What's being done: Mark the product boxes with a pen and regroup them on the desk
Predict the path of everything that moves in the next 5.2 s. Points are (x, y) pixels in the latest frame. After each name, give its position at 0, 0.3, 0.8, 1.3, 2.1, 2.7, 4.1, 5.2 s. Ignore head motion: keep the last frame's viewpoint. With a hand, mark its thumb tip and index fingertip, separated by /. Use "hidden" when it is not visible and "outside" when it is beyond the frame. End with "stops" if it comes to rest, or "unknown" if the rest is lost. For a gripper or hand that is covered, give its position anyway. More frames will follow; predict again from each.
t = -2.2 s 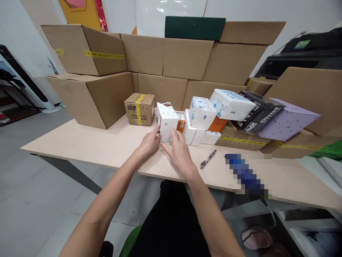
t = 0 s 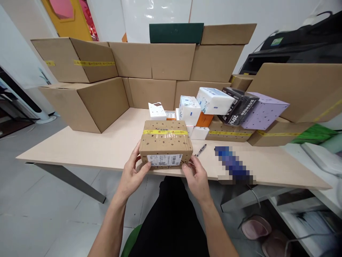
black and clear pen: (201, 151) (201, 151) (201, 151) (199, 154) (208, 125) (204, 126) (193, 147) (193, 147)
black smartphone with charging cable: (234, 164) (234, 164) (234, 164) (234, 164) (234, 164) (234, 164) (225, 157) (206, 164)
left hand: (150, 162)/(142, 141) (149, 166)/(139, 152) (145, 174)/(143, 162) (151, 172)/(154, 168) (178, 153)/(179, 145) (179, 153)/(179, 145) (176, 151)/(177, 142) (209, 182)/(202, 162)
right hand: (185, 164)/(184, 153) (192, 163)/(187, 153) (190, 166)/(186, 160) (204, 154)/(200, 152) (189, 127)/(189, 132) (184, 129)/(185, 137) (216, 156)/(225, 146) (197, 179)/(234, 166)

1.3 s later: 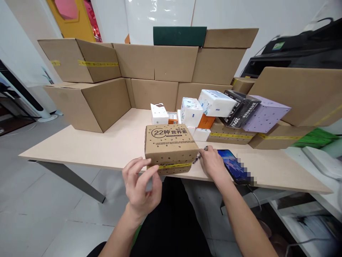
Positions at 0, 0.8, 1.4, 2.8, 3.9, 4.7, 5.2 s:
black and clear pen: (200, 155) (211, 126) (207, 127) (194, 148) stops
black smartphone with charging cable: (235, 167) (235, 167) (235, 167) (226, 159) (209, 165) (190, 158) (206, 158)
left hand: (153, 171)/(157, 167) (181, 154)/(181, 146) (181, 154)/(181, 146) (178, 151)/(180, 142) (211, 183)/(204, 163) (193, 174)/(192, 169) (186, 176)/(181, 160)
right hand: (205, 155)/(201, 153) (191, 128)/(192, 133) (187, 130)/(188, 137) (218, 157)/(226, 148) (199, 179)/(237, 167) (184, 174)/(214, 161) (196, 170)/(230, 159)

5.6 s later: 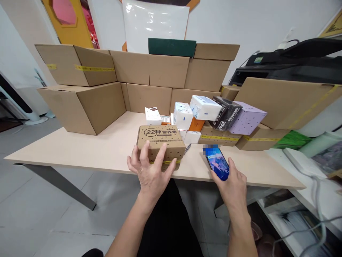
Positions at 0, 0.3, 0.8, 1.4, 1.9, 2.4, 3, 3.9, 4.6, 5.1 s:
white Su-per Meal box: (153, 117) (153, 117) (153, 117) (153, 123) (147, 129) (144, 162) (151, 163) (151, 155) (158, 158) (159, 157)
small dotted cardboard box with yellow tape: (160, 145) (152, 144) (117, 133) (125, 122) stops
black and clear pen: (188, 148) (188, 148) (188, 148) (188, 148) (188, 148) (188, 148) (188, 148) (188, 148) (187, 153) (207, 148)
left hand: (170, 158)/(164, 145) (158, 156)/(155, 144) (121, 138)/(115, 128) (147, 127)/(143, 117) (148, 135)/(139, 124) (128, 175)/(127, 170) (131, 179)/(131, 174) (142, 188)/(135, 174) (138, 183)/(149, 176) (146, 180)/(155, 169)
right hand: (213, 169)/(228, 157) (218, 170)/(225, 160) (218, 167)/(222, 161) (194, 157)/(193, 157) (196, 158)/(194, 160) (190, 163)/(189, 163) (169, 174)/(169, 160) (172, 166)/(173, 152) (192, 155)/(188, 154) (199, 146)/(202, 146)

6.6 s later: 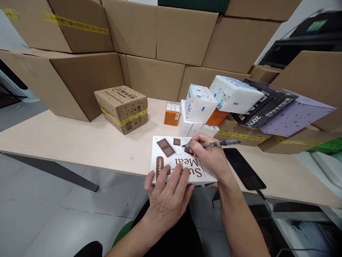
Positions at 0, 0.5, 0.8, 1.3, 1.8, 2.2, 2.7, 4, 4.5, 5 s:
white Su-per Meal box: (181, 159) (181, 159) (181, 160) (181, 160) (182, 159) (182, 162) (183, 166) (183, 166) (182, 163) (154, 171)
black and clear pen: (211, 144) (211, 144) (222, 146) (211, 154) (214, 158) stops
black smartphone with charging cable: (244, 169) (244, 169) (244, 169) (244, 169) (240, 165) (239, 170) (239, 199) (197, 181) (243, 175) (247, 171)
left hand: (191, 182)/(188, 169) (190, 181)/(187, 169) (190, 181)/(188, 169) (188, 180)/(187, 169) (187, 178)/(187, 166) (188, 179)/(187, 167) (185, 192)/(189, 180) (194, 195)/(187, 196) (168, 187)/(175, 175) (135, 193)/(144, 186)
right hand: (191, 140)/(192, 148) (191, 142)/(191, 149) (197, 135)/(196, 142) (210, 157)/(202, 150) (233, 168)/(250, 158) (236, 178)/(254, 164) (231, 214)/(264, 192) (188, 194)/(225, 188) (233, 183)/(263, 170) (243, 176)/(257, 163)

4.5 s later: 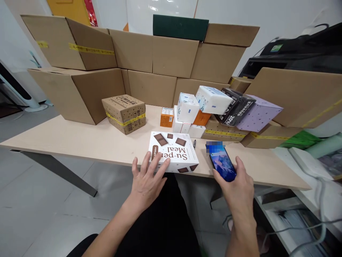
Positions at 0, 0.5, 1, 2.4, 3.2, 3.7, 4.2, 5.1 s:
white Su-per Meal box: (173, 151) (151, 156) (100, 142) (124, 128) stops
small orange box with colorful front: (167, 118) (167, 118) (167, 118) (164, 117) (176, 152) (173, 152) (173, 153) (182, 147)
black and clear pen: (194, 144) (194, 144) (194, 144) (194, 144) (194, 144) (194, 144) (194, 144) (210, 137)
black smartphone with charging cable: (221, 161) (228, 161) (226, 159) (226, 153) stops
left hand: (163, 173)/(167, 161) (135, 178)/(143, 168) (91, 160)/(89, 145) (166, 124)/(165, 121) (161, 162)/(163, 142) (157, 167)/(164, 152) (160, 164)/(162, 140) (181, 160)/(181, 151)
right hand: (215, 169)/(237, 157) (225, 165)/(237, 155) (225, 165)/(236, 155) (208, 153)/(206, 152) (198, 157)/(194, 151) (189, 162)/(185, 159) (200, 152)/(192, 144) (197, 135)/(197, 136)

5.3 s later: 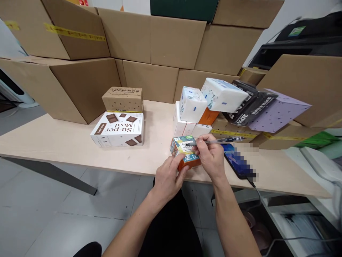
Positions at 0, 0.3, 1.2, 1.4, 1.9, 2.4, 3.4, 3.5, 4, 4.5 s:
small orange box with colorful front: (185, 151) (184, 150) (188, 150) (189, 152) (189, 150) (192, 153) (194, 166) stops
black and clear pen: (215, 141) (212, 141) (228, 145) (222, 155) (202, 147) (206, 153) stops
black smartphone with charging cable: (239, 161) (239, 161) (239, 161) (239, 161) (239, 161) (235, 158) (230, 195) (226, 196) (208, 188) (211, 184)
left hand: (185, 167)/(184, 155) (185, 166)/(185, 154) (184, 166)/(185, 154) (182, 165)/(183, 152) (180, 164)/(182, 151) (181, 164)/(181, 151) (196, 197)/(195, 185) (204, 200)/(201, 182) (200, 190)/(192, 184) (194, 186)/(187, 178)
right hand: (197, 138)/(196, 143) (192, 140)/(192, 146) (208, 137)/(205, 138) (211, 148)/(207, 141) (203, 151)/(195, 143) (229, 164)/(245, 155) (214, 197)/(246, 183) (209, 198)/(243, 184) (196, 192)/(224, 183) (198, 187)/(226, 178)

